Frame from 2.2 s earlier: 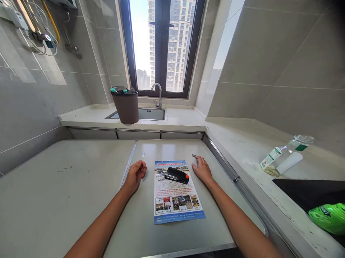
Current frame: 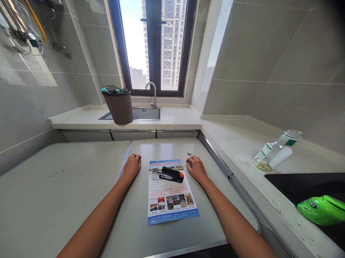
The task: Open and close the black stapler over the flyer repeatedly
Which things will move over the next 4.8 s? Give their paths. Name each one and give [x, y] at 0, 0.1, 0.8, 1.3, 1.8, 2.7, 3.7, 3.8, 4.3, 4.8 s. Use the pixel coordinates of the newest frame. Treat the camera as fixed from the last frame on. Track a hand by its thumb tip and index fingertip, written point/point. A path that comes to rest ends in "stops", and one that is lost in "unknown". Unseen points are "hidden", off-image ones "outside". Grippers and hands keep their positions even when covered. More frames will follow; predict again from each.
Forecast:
thin shiny staple strip: [140, 161] [140, 161] [143, 166] [145, 166] [150, 167] [152, 169] hidden hidden hidden hidden
left hand: [140, 159]/[141, 158] [139, 162]/[141, 163] [140, 169]/[145, 165] [143, 169]/[149, 165] [147, 169]/[154, 165] [151, 170]/[154, 167] [155, 171]/[156, 171] [155, 170]/[156, 171] [152, 169]/[157, 171] [156, 174]/[157, 171]
right hand: [189, 163]/[186, 163] [189, 163]/[186, 163] [188, 163]/[186, 163] [189, 164]/[186, 163] [189, 163]/[186, 163] [189, 163]/[186, 163] [171, 180]/[167, 169] stops

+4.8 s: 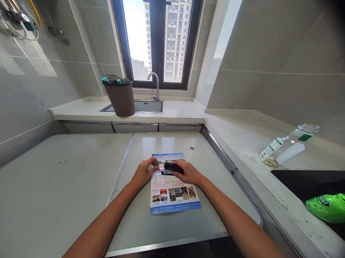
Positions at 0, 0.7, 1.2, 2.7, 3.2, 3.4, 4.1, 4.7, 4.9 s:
black stapler with orange button: [172, 168] [173, 169] [173, 169] [190, 154] [187, 161] [186, 161] [183, 162] stops
blue and white printed flyer: [172, 183] [172, 183] [172, 183] [169, 188] [160, 185] stops
left hand: [158, 167]/[159, 164] [160, 170]/[162, 170] [155, 172]/[158, 172] [151, 161]/[156, 160] [150, 160]/[150, 155] stops
right hand: [174, 173]/[170, 164] [174, 174]/[170, 164] [174, 173]/[171, 164] [191, 156]/[190, 149] [186, 163]/[182, 155] [186, 162]/[180, 155] [185, 163]/[178, 158] [186, 163]/[177, 159] [186, 166]/[176, 160]

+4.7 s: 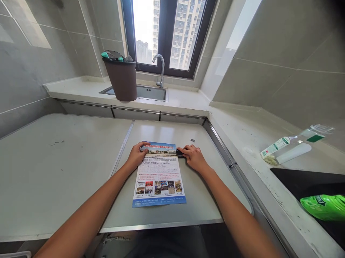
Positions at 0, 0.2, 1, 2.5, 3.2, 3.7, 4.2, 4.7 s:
black stapler with orange button: [182, 153] [181, 153] [188, 146] [198, 163] stops
blue and white printed flyer: [159, 173] [159, 172] [161, 175] [198, 171] stops
left hand: [150, 149]/[150, 144] [150, 149]/[151, 144] [148, 150]/[151, 145] [132, 136]/[129, 148] [111, 133]/[109, 146] [113, 133]/[111, 146] stops
right hand: [186, 154]/[177, 148] [186, 156]/[176, 149] [192, 150]/[190, 144] [205, 140]/[205, 145] [198, 142]/[197, 147] [196, 145]/[195, 143] [194, 146]/[192, 141] [194, 147]/[193, 141]

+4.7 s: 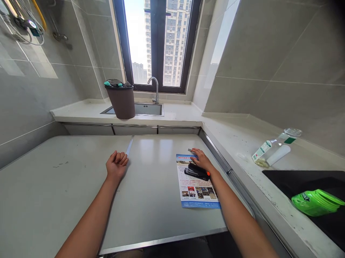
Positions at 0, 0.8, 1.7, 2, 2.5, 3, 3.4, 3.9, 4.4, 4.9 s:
black stapler with orange button: [197, 172] [197, 172] [188, 175] [163, 177] [138, 178] stops
blue and white printed flyer: [196, 181] [196, 181] [188, 184] [164, 186] [138, 189] stops
small grey staple strip: [190, 150] [189, 149] [180, 151] [160, 152] [136, 153] stops
right hand: [192, 157]/[190, 151] [191, 158]/[188, 152] [182, 159]/[179, 155] [162, 159]/[159, 156] [142, 163]/[135, 154] [141, 160]/[136, 153] [182, 155]/[182, 158] [199, 157]/[200, 161] stops

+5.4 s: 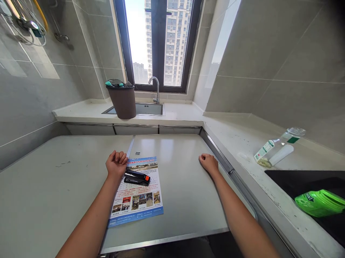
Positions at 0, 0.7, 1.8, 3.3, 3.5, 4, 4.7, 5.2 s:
black stapler with orange button: [137, 178] [137, 178] [137, 178] [140, 175] [150, 172] [171, 172] [167, 171] [167, 171]
blue and white printed flyer: [138, 189] [138, 189] [138, 189] [142, 186] [152, 183] [172, 183] stops
left hand: [117, 151]/[115, 162] [117, 151]/[115, 161] [118, 151]/[115, 161] [118, 151]/[116, 161] [118, 151]/[115, 161] [118, 152]/[116, 161] [122, 151]/[119, 161] [154, 171]/[154, 171]
right hand: [201, 157]/[202, 161] [201, 157]/[202, 162] [201, 157]/[202, 162] [142, 182]/[142, 175] [152, 178]/[150, 171] [174, 177]/[168, 168] [167, 176]/[166, 169] [168, 175]/[167, 168]

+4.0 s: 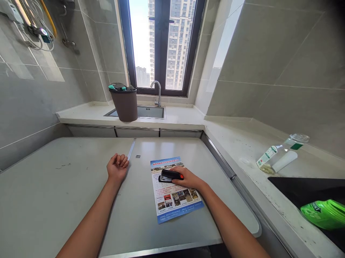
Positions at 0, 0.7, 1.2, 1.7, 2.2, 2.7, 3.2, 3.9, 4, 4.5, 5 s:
black stapler with orange button: [171, 176] [167, 175] [168, 176] [169, 176] [168, 175] [168, 176] [168, 175] [168, 167] [167, 168] [166, 169] [173, 169]
left hand: [119, 155]/[116, 165] [122, 154]/[119, 164] [154, 175]/[155, 175] [154, 177]/[155, 175] [154, 176]/[155, 174] [154, 176]/[155, 173] [150, 170]/[154, 173] [152, 168]/[154, 163] [153, 169]/[156, 165] [152, 170]/[156, 165] [147, 160]/[147, 160]
right hand: [174, 182]/[169, 172] [167, 181]/[167, 173] [169, 180]/[167, 172] [172, 181]/[170, 171] [172, 176]/[170, 170] [176, 170]/[173, 170] [177, 168]/[175, 168] [175, 172]/[170, 167] [174, 173]/[167, 171] [172, 177]/[164, 177] [174, 173]/[174, 166]

